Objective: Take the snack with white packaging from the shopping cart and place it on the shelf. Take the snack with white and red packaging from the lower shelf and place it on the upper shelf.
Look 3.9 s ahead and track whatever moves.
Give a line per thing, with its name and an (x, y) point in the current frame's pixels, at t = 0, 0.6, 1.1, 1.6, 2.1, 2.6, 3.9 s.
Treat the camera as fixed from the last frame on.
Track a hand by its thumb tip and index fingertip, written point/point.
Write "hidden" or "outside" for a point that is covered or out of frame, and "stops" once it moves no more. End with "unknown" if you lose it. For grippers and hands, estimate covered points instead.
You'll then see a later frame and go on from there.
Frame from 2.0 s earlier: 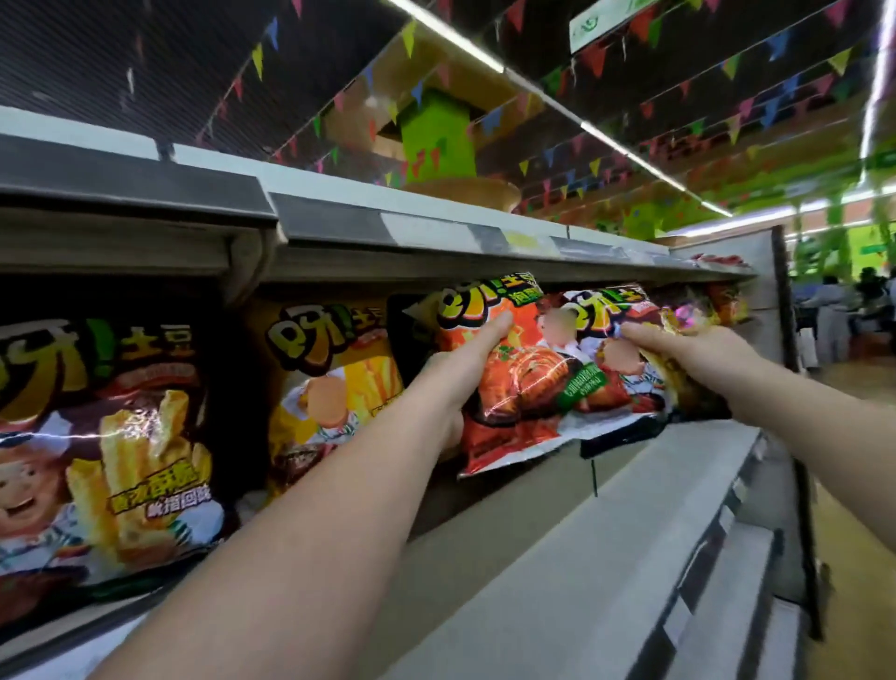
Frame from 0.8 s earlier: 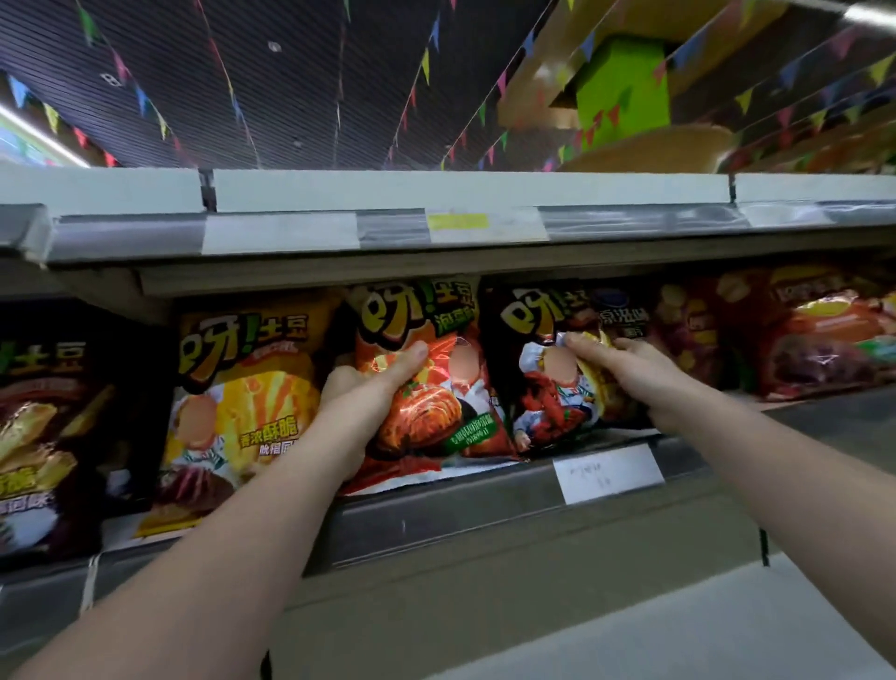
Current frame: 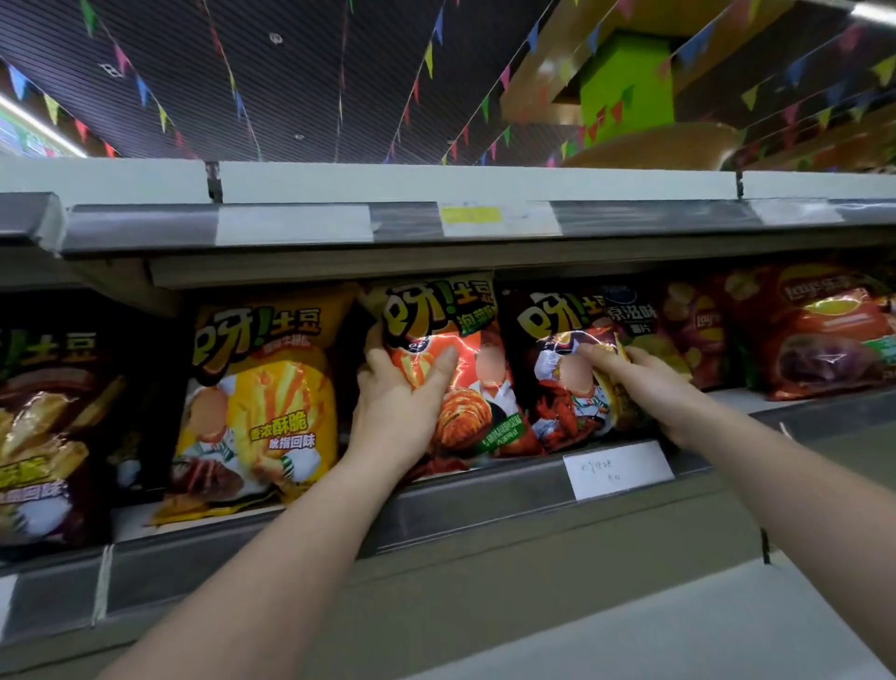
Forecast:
dark potato-stick snack bag: (571, 367) (567, 365) (534, 360) (534, 360) hidden hidden hidden
left hand: (448, 343)/(375, 332) (480, 369)/(419, 317) (379, 377)/(353, 333) (285, 382)/(289, 371) outside unknown
right hand: (573, 344)/(585, 350) (560, 353)/(602, 317) (493, 333)/(511, 278) (345, 402)/(329, 359) outside unknown

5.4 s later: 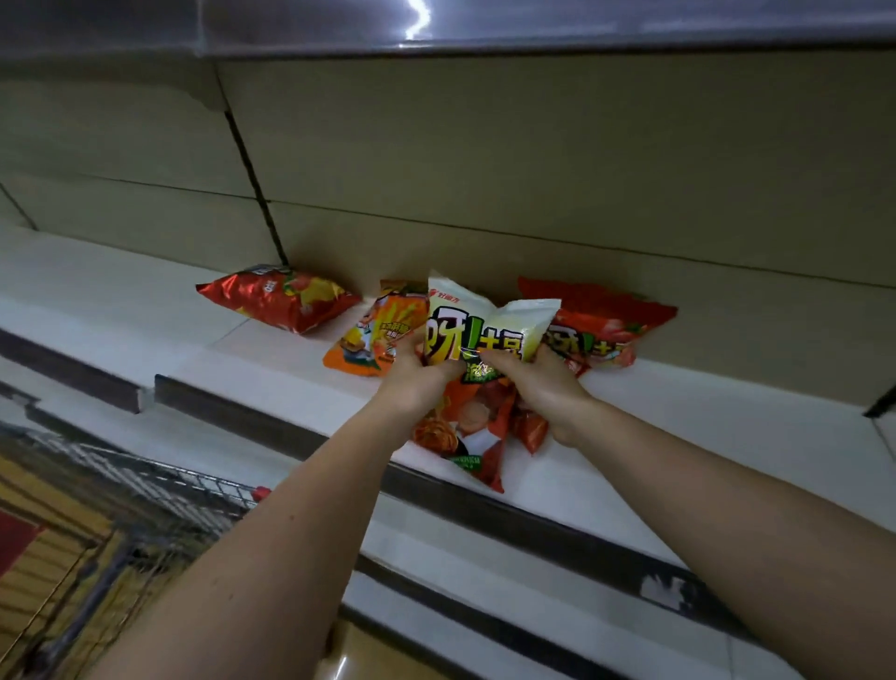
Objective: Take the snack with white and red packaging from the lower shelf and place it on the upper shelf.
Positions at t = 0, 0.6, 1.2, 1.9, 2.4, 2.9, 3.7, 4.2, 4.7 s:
white and orange kimchi-flavor snack bag: (473, 381) (452, 342) (510, 356) (567, 368) (600, 380) (617, 382) (750, 363) outside hidden
red tomato-flavor potato-stick bag: (595, 322) (569, 317) (614, 395) (676, 441) (685, 444) (687, 433) (890, 424) outside hidden
left hand: (466, 359)/(430, 333) (473, 319)/(444, 324) (539, 341)/(505, 321) (596, 363)/(576, 340) (645, 365)/(606, 349) (655, 358)/(633, 356) (827, 356)/(761, 329) unknown
right hand: (478, 349)/(483, 345) (557, 298)/(566, 261) (628, 471)/(608, 425) (705, 377)/(685, 373) (713, 375)/(747, 341) (682, 406)/(717, 425) (892, 412)/outside unknown

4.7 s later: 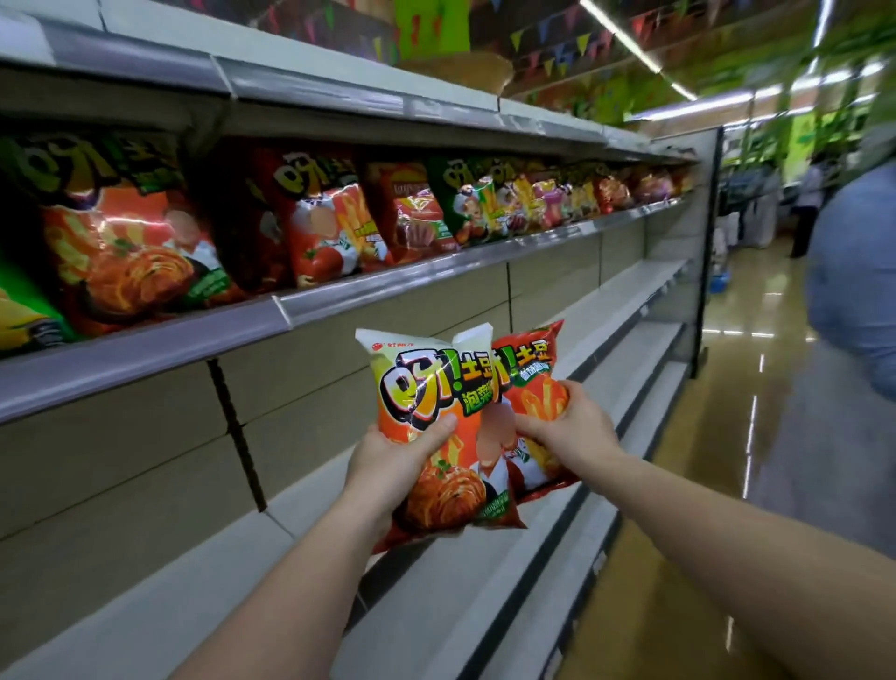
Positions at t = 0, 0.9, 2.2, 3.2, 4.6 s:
white and orange kimchi-flavor snack bag: (441, 432) (561, 317) (639, 229) (673, 213) (713, 197)
red tomato-flavor potato-stick bag: (532, 414) (636, 320) (682, 230) (703, 213) (743, 191)
left hand: (460, 415)/(425, 413) (579, 302)/(557, 304) (652, 219)/(637, 224) (680, 203)/(663, 210) (722, 188)/(707, 196)
right hand: (502, 410)/(547, 382) (616, 315)/(656, 304) (664, 227)/(691, 224) (689, 212)/(707, 209) (736, 191)/(752, 186)

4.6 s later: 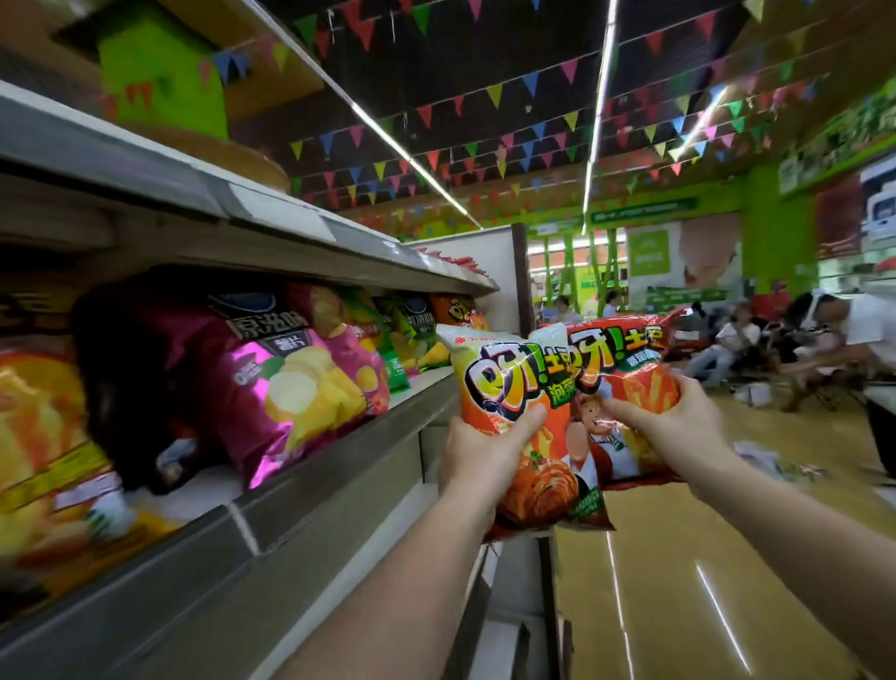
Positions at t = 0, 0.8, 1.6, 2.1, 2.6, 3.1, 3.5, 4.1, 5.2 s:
white and orange kimchi-flavor snack bag: (521, 428) (487, 354) (434, 338) (407, 342) (404, 343) (425, 337) (422, 338) (414, 340) (447, 333)
red tomato-flavor potato-stick bag: (627, 400) (548, 339) (484, 327) (460, 330) (456, 331) (454, 332) (450, 334) (453, 334) (473, 329)
left hand: (554, 403)/(500, 409) (511, 314)/(438, 339) (453, 303)/(414, 329) (423, 311)/(382, 330) (419, 318)/(379, 337) (454, 324)/(404, 323) (442, 327)/(404, 310) (437, 330)/(395, 327) (474, 335)/(434, 313)
right hand: (603, 402)/(651, 377) (543, 331)/(550, 335) (481, 314)/(476, 319) (457, 324)/(445, 323) (452, 328)/(442, 332) (446, 310)/(443, 301) (445, 310)/(434, 301) (448, 318)/(440, 310) (466, 315)/(445, 298)

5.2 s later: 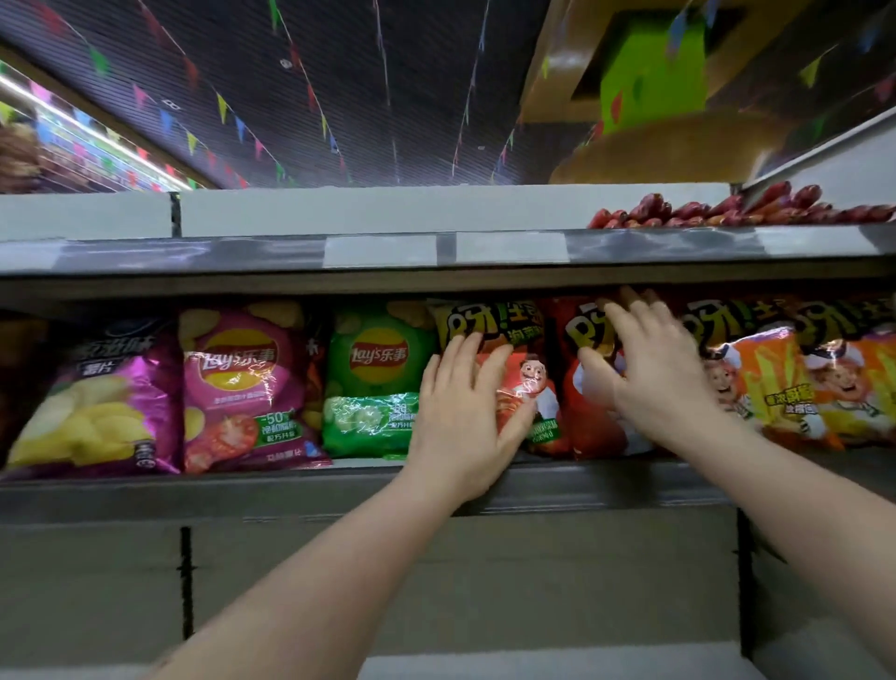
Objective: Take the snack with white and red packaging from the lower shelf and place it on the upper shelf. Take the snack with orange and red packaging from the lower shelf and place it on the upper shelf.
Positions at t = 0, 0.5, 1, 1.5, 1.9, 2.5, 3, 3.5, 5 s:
left hand: (536, 396)/(508, 336) (332, 446)/(289, 385) outside outside outside outside outside outside outside
right hand: (580, 344)/(599, 301) (359, 442)/(358, 377) outside outside outside outside outside outside outside

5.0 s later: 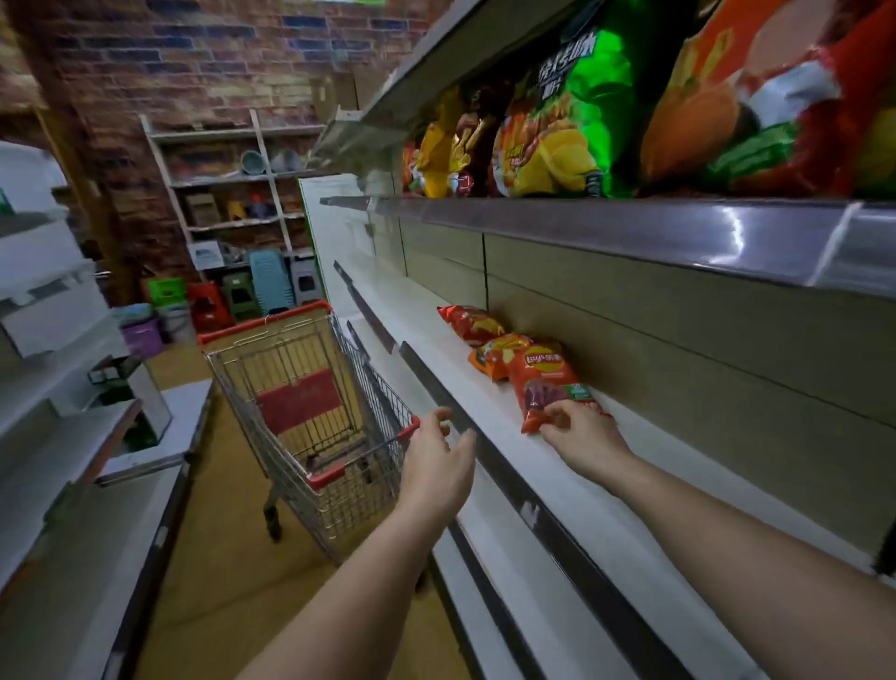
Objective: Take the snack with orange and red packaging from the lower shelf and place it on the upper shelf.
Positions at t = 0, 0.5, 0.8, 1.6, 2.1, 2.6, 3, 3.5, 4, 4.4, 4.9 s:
orange potato-stick snack bag: (497, 356) (497, 356) (497, 356) (505, 350) (502, 364) (507, 371) (511, 377) (492, 354) (472, 347) (489, 340) (470, 376)
red Lay's chip bag: (549, 387) (549, 387) (539, 387) (553, 406) (550, 425) (566, 428) (556, 418) (546, 388) (543, 386) (567, 412) (499, 544)
left hand: (471, 421)/(449, 399) (478, 351)/(473, 345) (480, 346)/(482, 340) (504, 367)/(509, 339) (488, 379)/(499, 342) (514, 352)/(507, 356) (521, 366)/(518, 355) (502, 350)/(496, 326) (487, 349)/(474, 303) (506, 349)/(509, 285) (472, 399)/(534, 302)
right hand: (538, 420)/(540, 407) (532, 369)/(542, 367) (533, 358)/(550, 352) (532, 374)/(568, 355) (536, 369)/(578, 382) (561, 372)/(580, 399) (533, 364)/(567, 388) (520, 348)/(566, 353) (505, 344)/(570, 355) (516, 348)/(598, 371) (440, 406)/(457, 511)

